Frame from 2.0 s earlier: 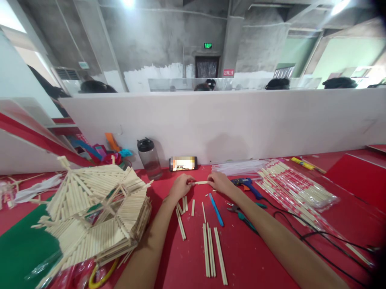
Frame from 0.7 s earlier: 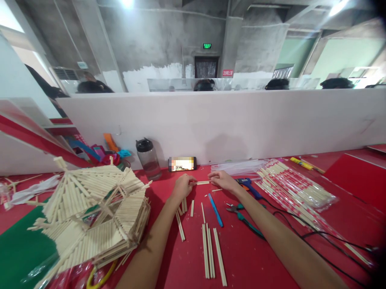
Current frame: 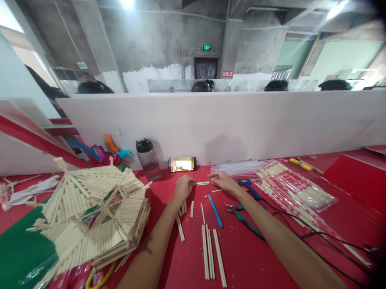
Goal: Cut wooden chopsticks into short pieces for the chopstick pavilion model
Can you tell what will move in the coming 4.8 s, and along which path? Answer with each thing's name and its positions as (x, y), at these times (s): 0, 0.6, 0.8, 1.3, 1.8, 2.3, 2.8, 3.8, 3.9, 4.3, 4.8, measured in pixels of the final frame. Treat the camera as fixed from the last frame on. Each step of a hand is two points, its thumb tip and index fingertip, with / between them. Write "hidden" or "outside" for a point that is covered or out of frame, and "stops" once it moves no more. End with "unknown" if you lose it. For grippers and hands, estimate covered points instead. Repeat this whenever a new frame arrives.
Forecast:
right hand: (211, 181)/(208, 178) (211, 180)/(208, 178) (211, 180)/(208, 178) (210, 184)/(208, 184) (210, 183)/(208, 184) (211, 182)/(208, 184) (213, 179)/(208, 177) (209, 185)/(205, 186) (210, 186)/(205, 186) (211, 186)/(206, 187) (214, 179)/(207, 175)

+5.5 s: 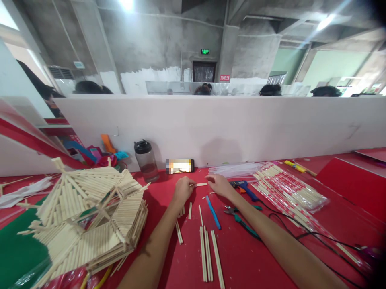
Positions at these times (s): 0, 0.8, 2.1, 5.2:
left hand: (195, 185)/(196, 184) (185, 177)/(187, 175) (186, 184)/(188, 182) (179, 220)/(178, 212)
right hand: (209, 182)/(204, 179) (204, 184)/(201, 185) (215, 196)/(212, 195) unknown

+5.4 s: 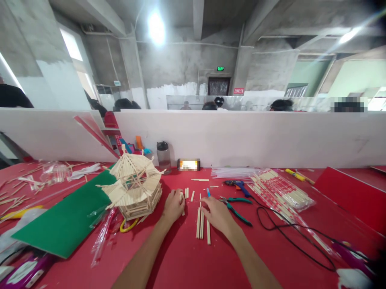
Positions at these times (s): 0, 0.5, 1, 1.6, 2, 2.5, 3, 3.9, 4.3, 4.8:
short wide chopstick piece: (192, 196) (192, 196) (194, 197) (197, 198) (199, 199) (201, 198) stops
left hand: (182, 199)/(183, 193) (177, 199)/(179, 191) (193, 201)/(198, 198) (196, 197)/(195, 195) (198, 198)/(199, 195) (202, 205)/(204, 192) (201, 204)/(204, 192) (203, 204)/(200, 203) (204, 208)/(204, 194) (202, 205)/(204, 193)
right hand: (204, 206)/(201, 202) (201, 201)/(200, 197) (203, 198)/(202, 193) (201, 197)/(201, 197) (200, 199)/(198, 199) (203, 195)/(201, 195) (203, 196)/(201, 195) (201, 197)/(202, 200) (204, 195)/(204, 196) (204, 195)/(202, 196)

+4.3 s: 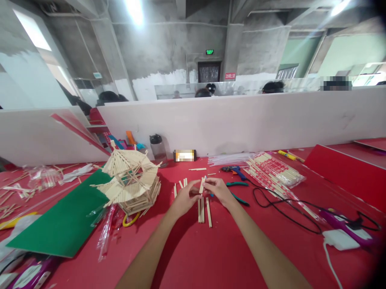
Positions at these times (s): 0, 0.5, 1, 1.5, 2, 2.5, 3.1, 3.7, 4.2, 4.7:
short wide chopstick piece: (201, 186) (200, 186) (201, 187) (202, 187) (200, 188) (201, 189) (201, 189) (195, 187) (190, 193) (190, 193)
thin chopstick piece: (203, 184) (203, 184) (203, 184) (203, 185) (202, 187) (202, 187) (202, 188) (204, 186) (206, 175) (199, 171)
left hand: (203, 196)/(202, 183) (200, 194)/(202, 182) (201, 194)/(202, 184) (203, 196)/(198, 176) (201, 198)/(199, 178) (203, 198)/(201, 181) (204, 200)/(202, 181) (199, 195)/(196, 178) (194, 199)/(194, 189) (194, 200)/(194, 189)
right hand: (202, 184)/(201, 185) (202, 184)/(200, 185) (202, 184)/(201, 186) (202, 185)/(202, 187) (200, 188)/(200, 189) (201, 188)/(202, 190) (201, 189)/(200, 189) (203, 186)/(202, 187) (208, 178)/(206, 177) (204, 170)/(201, 169)

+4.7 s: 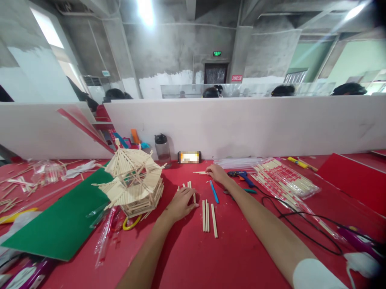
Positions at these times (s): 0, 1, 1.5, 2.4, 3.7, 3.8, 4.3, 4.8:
tiny chopstick offcut: hidden hidden hidden hidden hidden hidden (217, 175) (203, 184)
left hand: (200, 206)/(199, 194) (199, 206)/(199, 193) (194, 201)/(194, 191) (181, 193)/(185, 191) (172, 195)/(169, 198) (173, 195)/(170, 199) (169, 196)/(165, 201) (198, 205)/(199, 196)
right hand: (209, 174)/(207, 173) (209, 173)/(209, 173) (209, 173)/(208, 172) (208, 172)/(207, 173) (218, 179)/(214, 177) (221, 180)/(217, 179) (221, 178)/(217, 177) (203, 185)/(204, 186)

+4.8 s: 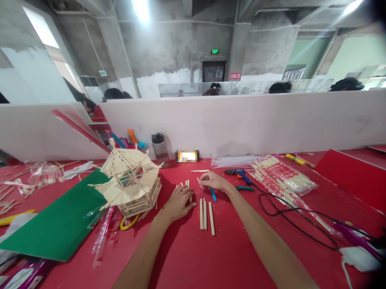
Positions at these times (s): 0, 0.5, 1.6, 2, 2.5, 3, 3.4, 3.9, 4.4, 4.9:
short wide chopstick piece: (191, 198) (189, 202) (189, 186) (189, 187) (190, 189) (188, 196) hidden hidden hidden (188, 199)
tiny chopstick offcut: (200, 182) (198, 185) (191, 185) (191, 186) (192, 189) (197, 195) (200, 198) hidden hidden hidden
left hand: (195, 203)/(196, 195) (191, 212)/(195, 198) (193, 196)/(190, 176) (193, 196)/(190, 177) (194, 198)/(191, 178) (192, 203)/(194, 192) (200, 200)/(203, 196) (190, 196)/(194, 192) (191, 197)/(193, 198) (171, 202)/(173, 201)
right hand: (200, 183)/(201, 184) (197, 188)/(198, 185) (192, 191)/(190, 190) (191, 192)/(190, 192) (192, 194)/(191, 194) (195, 197)/(198, 198) (197, 198)/(200, 201) (240, 178)/(238, 178) (265, 183)/(262, 181) (251, 180)/(249, 179)

